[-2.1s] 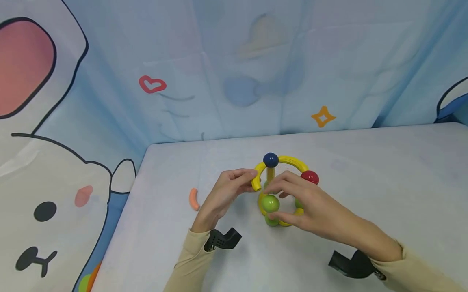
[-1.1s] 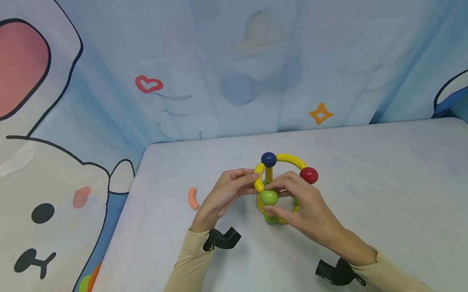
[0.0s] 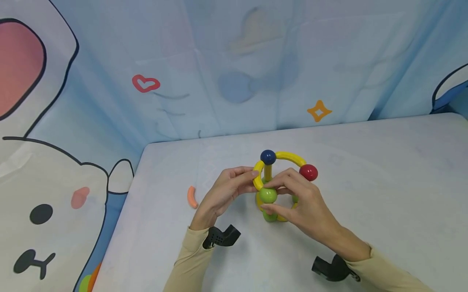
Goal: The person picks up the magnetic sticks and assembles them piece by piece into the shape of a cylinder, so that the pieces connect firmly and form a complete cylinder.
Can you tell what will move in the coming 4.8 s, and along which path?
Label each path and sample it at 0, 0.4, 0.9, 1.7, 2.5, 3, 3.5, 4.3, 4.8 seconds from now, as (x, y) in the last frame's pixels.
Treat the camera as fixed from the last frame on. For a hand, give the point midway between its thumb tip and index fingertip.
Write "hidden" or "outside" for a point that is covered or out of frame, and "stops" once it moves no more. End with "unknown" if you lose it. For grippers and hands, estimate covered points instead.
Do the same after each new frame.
orange curved magnetic stick: (191, 197) (191, 197) (191, 197) (191, 197) (204, 196) (222, 195) (231, 198) stops
yellow curved magnetic stick: (257, 174) (257, 173) (258, 173) (260, 173) (266, 165) (265, 164) (269, 164) (275, 165) (268, 164)
left hand: (271, 173) (271, 173) (260, 175) (204, 186) (220, 187) (241, 186) (251, 188) stops
right hand: (277, 198) (299, 183) (323, 179) (311, 202) (300, 222) (313, 186) unknown

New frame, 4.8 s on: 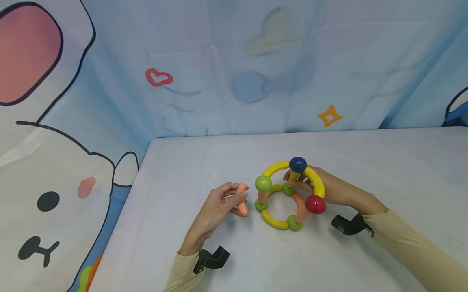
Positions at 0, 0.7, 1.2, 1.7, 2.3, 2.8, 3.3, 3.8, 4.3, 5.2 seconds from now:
orange curved magnetic stick: (242, 199) (241, 199) (242, 199) (242, 198) (235, 206) (229, 207) hidden hidden hidden (225, 213)
left hand: (260, 190) (259, 191) (260, 191) (260, 190) (253, 198) (247, 201) (268, 188) (273, 191) (274, 191) (272, 170)
right hand: (299, 183) (322, 170) (323, 174) (322, 170) (315, 184) (305, 184) (321, 209) (305, 214) (303, 214) (314, 185)

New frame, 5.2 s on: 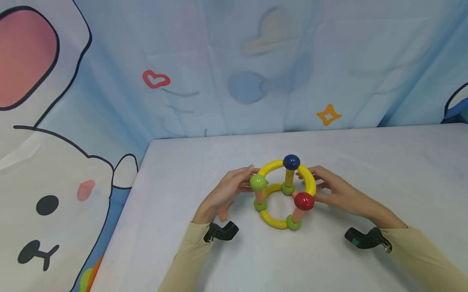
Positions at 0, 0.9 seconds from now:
right hand: (314, 184) (304, 186)

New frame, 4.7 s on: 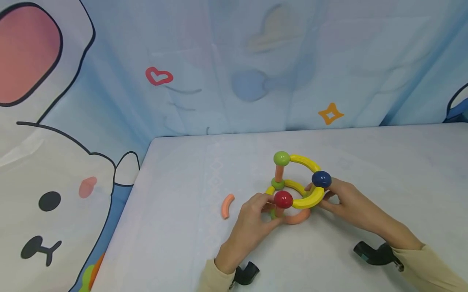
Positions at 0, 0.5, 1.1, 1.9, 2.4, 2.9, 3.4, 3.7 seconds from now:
orange curved magnetic stick: (226, 205) (226, 205) (226, 205) (224, 203) (223, 201) (238, 200) (258, 183) (264, 180)
left hand: (293, 209) (283, 170) (294, 172) (268, 170) (237, 198) (254, 197) (274, 182) (281, 178)
right hand: (320, 195) (321, 194) (321, 195) (318, 194) (315, 194) (322, 194) (342, 167) (322, 149)

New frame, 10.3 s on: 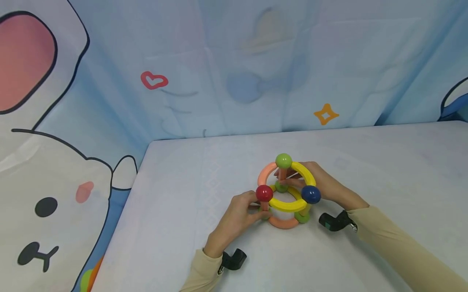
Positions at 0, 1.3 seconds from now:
right hand: (291, 179) (317, 213)

